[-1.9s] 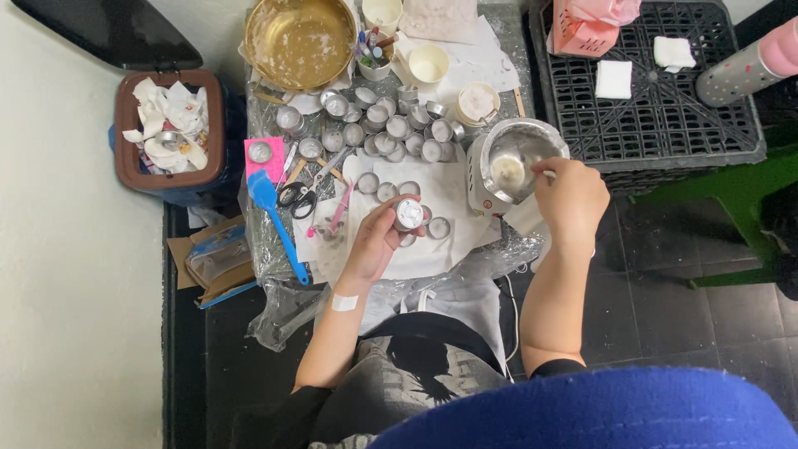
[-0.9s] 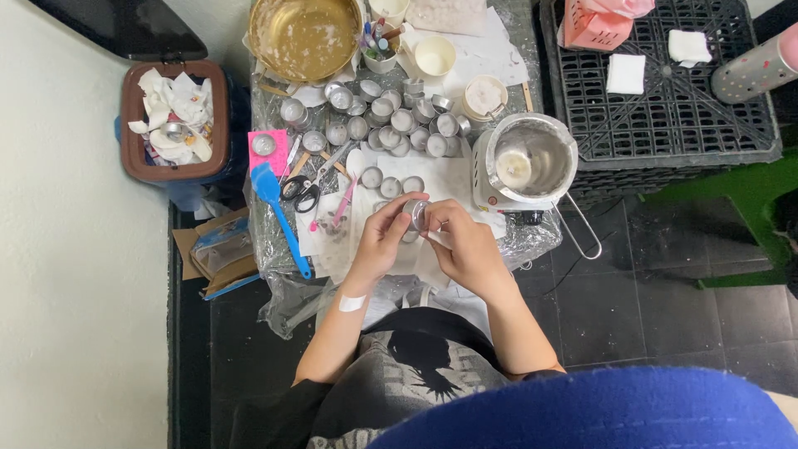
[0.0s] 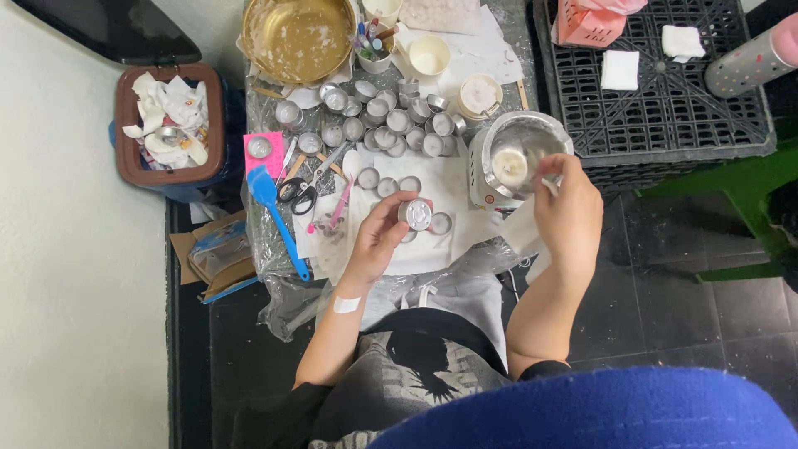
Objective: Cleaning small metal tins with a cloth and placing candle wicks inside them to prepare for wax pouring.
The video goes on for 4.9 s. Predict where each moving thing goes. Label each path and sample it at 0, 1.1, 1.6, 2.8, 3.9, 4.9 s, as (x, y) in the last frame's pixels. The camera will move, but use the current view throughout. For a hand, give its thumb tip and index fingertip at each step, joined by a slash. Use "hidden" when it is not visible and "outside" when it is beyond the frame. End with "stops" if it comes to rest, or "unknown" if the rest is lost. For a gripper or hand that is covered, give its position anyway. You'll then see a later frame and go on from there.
small round metal tin: (416, 215) (270, 198) (267, 182) (428, 183) (513, 180) (510, 177)
white paper towel: (521, 232) (307, 227) (303, 217) (346, 194) (346, 194) hidden
thin metal pick with pink tip: (318, 221) hidden hidden (460, 195) hidden hidden
left hand: (408, 224)/(413, 196) (280, 199)/(261, 184) (275, 183)/(260, 170) (413, 183)/(436, 161) (512, 156)/(528, 180) (505, 154)/(522, 175)
right hand: (539, 176)/(550, 167) (348, 214)/(338, 204) (321, 212)/(313, 201) (477, 202)/(466, 198) (524, 210)/(526, 197) (518, 203)/(519, 194)

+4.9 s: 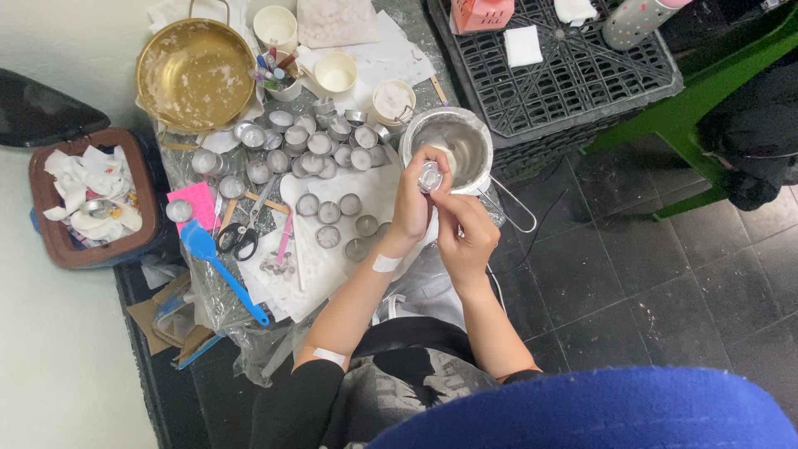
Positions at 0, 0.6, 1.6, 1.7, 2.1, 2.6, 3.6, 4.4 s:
small round metal tin: (429, 176) (425, 166) (410, 186) (410, 188) (393, 185) (431, 153) (379, 160) (370, 206)
folded white cloth: (522, 46) (522, 46) (522, 46) (522, 46) (522, 46) (522, 46) (543, 75) (393, 224)
left hand: (418, 155)/(440, 171) (411, 148)/(434, 162) (397, 155)/(412, 175) (396, 158)/(412, 177) (381, 159)/(407, 185) (455, 153)/(456, 142) (360, 140)/(391, 146) (374, 219)/(369, 187)
right hand: (441, 199)/(438, 192) (442, 189)/(438, 182) (468, 174)/(457, 150) (469, 174)/(456, 156) (464, 161)/(463, 158) (508, 155)/(510, 152) (560, 65)/(564, 57) (392, 228)/(395, 217)

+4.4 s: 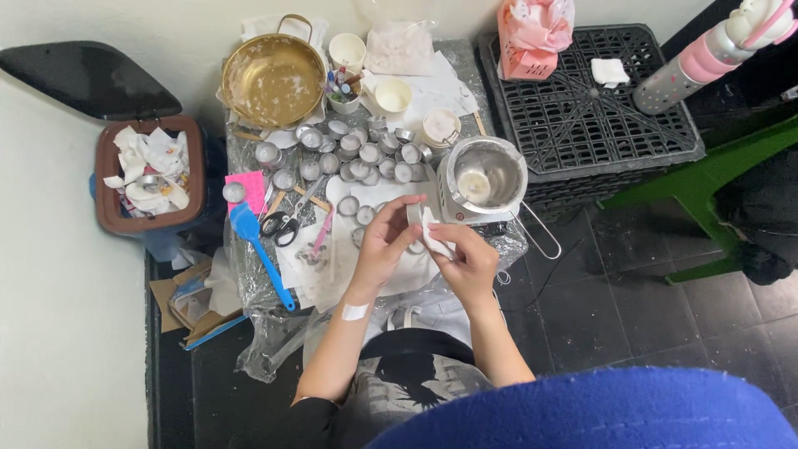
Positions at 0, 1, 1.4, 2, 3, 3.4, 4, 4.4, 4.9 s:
small round metal tin: (415, 216) (422, 224) (430, 222) (469, 202) (452, 195) (452, 202) (442, 206) (435, 202) (400, 207)
folded white cloth: (435, 234) (448, 229) (456, 227) (481, 221) (482, 212) (481, 216) (507, 206) (463, 231) (423, 232)
left hand: (417, 227)/(417, 198) (425, 245)/(418, 212) (431, 242)/(429, 207) (469, 219)/(473, 186) (447, 212)/(457, 186) (446, 213)/(461, 190) (427, 204)/(446, 184) (438, 215)/(432, 190) (407, 226)/(400, 195)
right hand: (432, 239)/(438, 228) (434, 241)/(437, 232) (441, 241)/(443, 233) (485, 195)/(487, 187) (467, 199)/(471, 190) (469, 204)/(474, 195) (502, 187)/(504, 181) (447, 219)/(452, 210) (411, 226)/(416, 216)

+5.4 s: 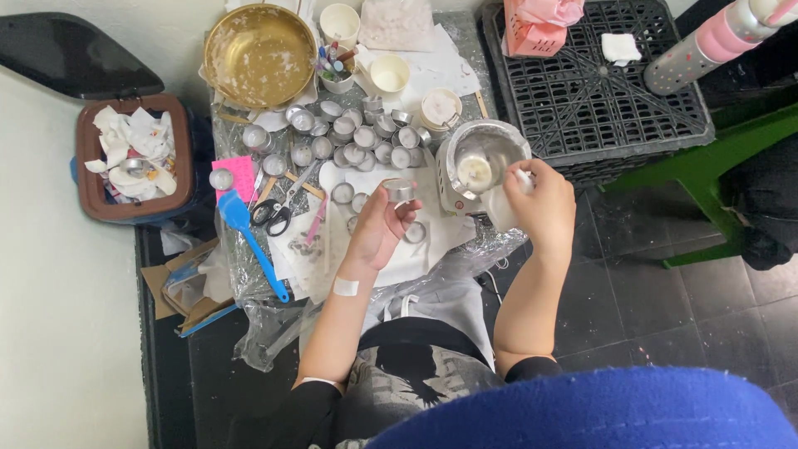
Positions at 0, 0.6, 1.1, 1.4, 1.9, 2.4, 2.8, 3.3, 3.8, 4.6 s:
small round metal tin: (399, 191) (406, 191) (351, 183) (367, 192) (364, 185) (373, 194) (389, 210) (395, 202) (391, 197) (335, 188)
folded white cloth: (509, 200) (455, 226) (425, 235) (430, 152) (452, 54) (410, 38) stops
left hand: (377, 189)/(401, 183) (386, 189)/(409, 182) (338, 184)/(346, 179) (353, 194)/(368, 183) (352, 187)/(360, 177) (374, 205)/(375, 178) (386, 231)/(395, 193) (410, 223)/(391, 179) (405, 213)/(382, 175) (345, 198)/(331, 173)
right hand: (505, 175)/(512, 171) (440, 211)/(443, 199) (428, 221)/(428, 204) (443, 153)/(445, 128) (452, 45)/(462, 32) (422, 157)/(398, 147) (409, 215)/(408, 206) (435, 205)/(431, 193) (522, 166)/(524, 168) (409, 234)/(414, 213)

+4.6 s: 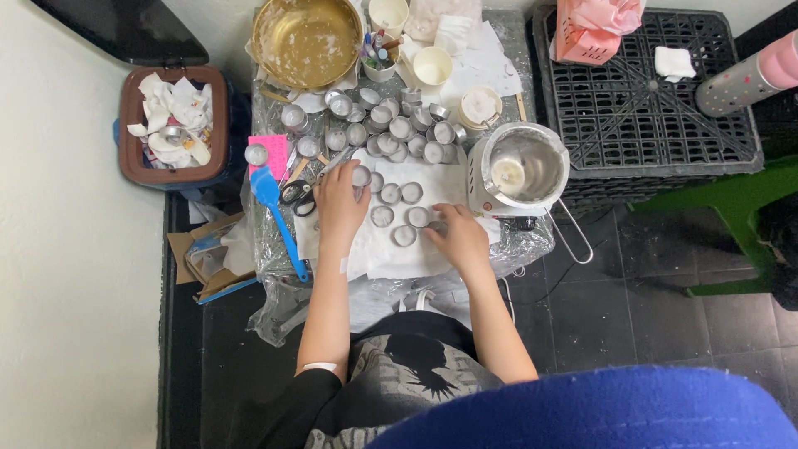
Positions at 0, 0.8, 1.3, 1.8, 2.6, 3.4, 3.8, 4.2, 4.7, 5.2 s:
small round metal tin: (360, 177) (374, 186) stops
small round metal tin: (436, 228) (449, 214) (446, 214) (474, 207) (472, 206) (383, 174) (375, 153) (383, 144) (379, 157) (416, 204)
folded white cloth: (455, 34) (455, 34) (455, 34) (455, 34) (455, 34) (455, 34) (442, 13) (438, 18) (417, 136) (441, 202)
thin metal pick with pink tip: hidden hidden (450, 256) (476, 252) hidden hidden hidden (453, 233) stops
left hand: (368, 188)/(357, 162) (424, 203)/(419, 178) (438, 220)/(441, 197) (465, 205)/(458, 201) (464, 200)/(472, 191) (396, 190)/(386, 158) (380, 163)/(380, 145) (381, 150)/(388, 134) (359, 154)/(389, 145) (425, 219)/(417, 186)
right hand: (429, 231)/(436, 210) (452, 216)/(443, 205) (466, 204)/(439, 200) (486, 208)/(472, 199) (462, 221)/(478, 201) (418, 174)/(427, 147) (434, 37)/(442, 6) (460, 16)/(459, 15) (419, 144)/(430, 133) (438, 211)/(437, 183)

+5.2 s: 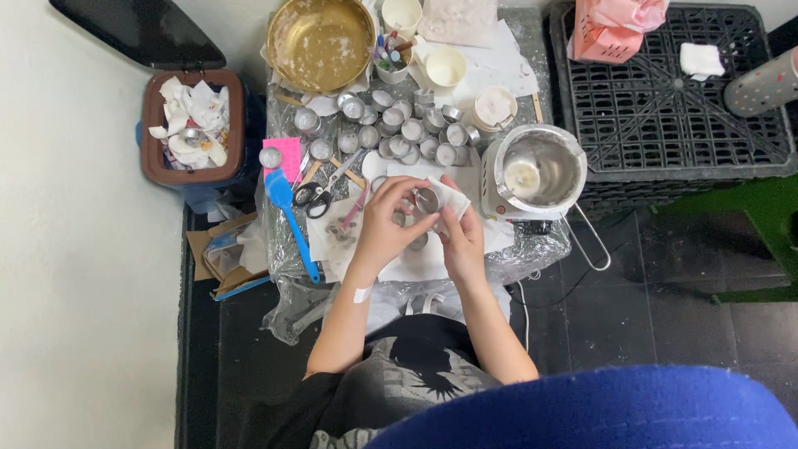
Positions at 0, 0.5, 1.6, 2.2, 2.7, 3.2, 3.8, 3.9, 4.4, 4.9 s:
small round metal tin: (425, 201) (427, 197) (441, 206) (440, 210) (427, 201) (437, 208) (417, 174) stops
folded white cloth: (450, 200) (447, 206) (459, 210) (458, 207) (492, 214) (454, 208) (479, 209) (477, 209) (474, 216) (468, 209)
left hand: (435, 216)/(427, 183) (431, 214)/(422, 181) (443, 224)/(437, 187) (445, 232)/(421, 178) (425, 219)/(411, 177) (439, 222)/(433, 192) (421, 190)/(414, 168) (427, 221)/(422, 193) (430, 220)/(428, 192) (407, 211)/(431, 205)
right hand: (447, 208)/(448, 180) (440, 215)/(441, 193) (453, 210)/(447, 185) (455, 216)/(451, 190) (476, 211)/(477, 207) (455, 218)/(451, 188) (483, 210)/(478, 195) (481, 211)/(477, 195) (478, 215)/(474, 200) (478, 209)/(489, 181)

